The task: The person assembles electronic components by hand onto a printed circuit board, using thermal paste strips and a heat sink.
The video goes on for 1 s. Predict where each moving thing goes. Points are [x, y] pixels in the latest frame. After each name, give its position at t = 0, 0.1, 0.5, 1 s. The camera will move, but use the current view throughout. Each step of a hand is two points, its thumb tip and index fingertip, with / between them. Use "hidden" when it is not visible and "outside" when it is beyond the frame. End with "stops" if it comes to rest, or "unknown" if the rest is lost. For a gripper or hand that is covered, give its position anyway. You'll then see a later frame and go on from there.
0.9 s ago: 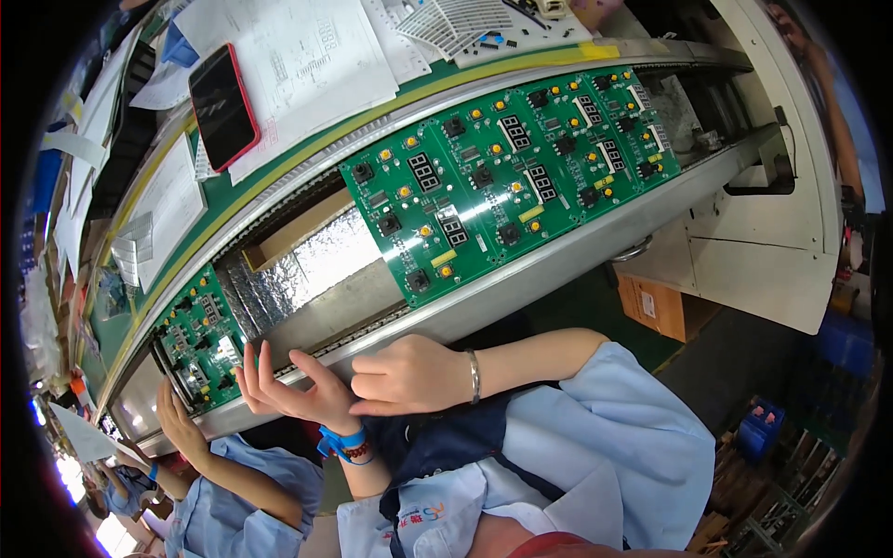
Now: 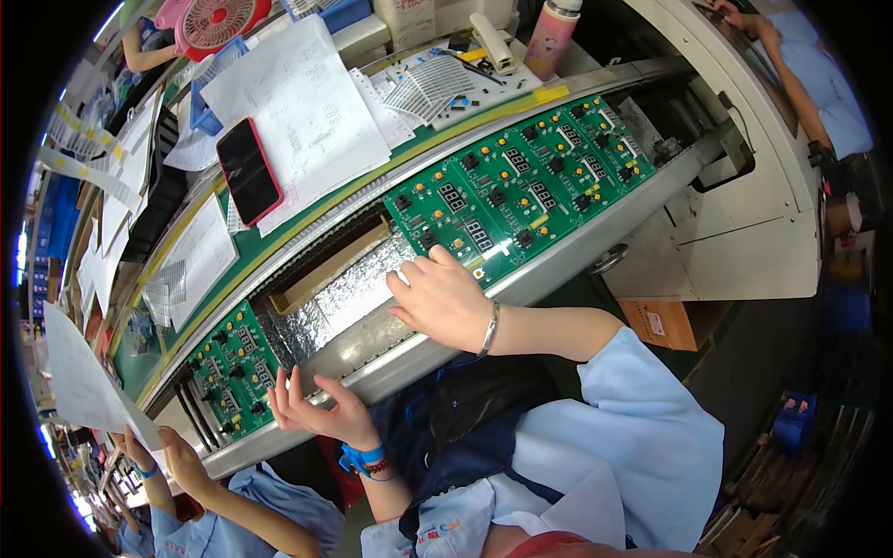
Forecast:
left hand: [313, 381]/[294, 371] [304, 385]/[286, 375] [288, 386]/[272, 379] [288, 387]/[272, 379]
right hand: [394, 310]/[401, 288] [394, 306]/[401, 285] [406, 287]/[411, 266] [411, 293]/[412, 270]

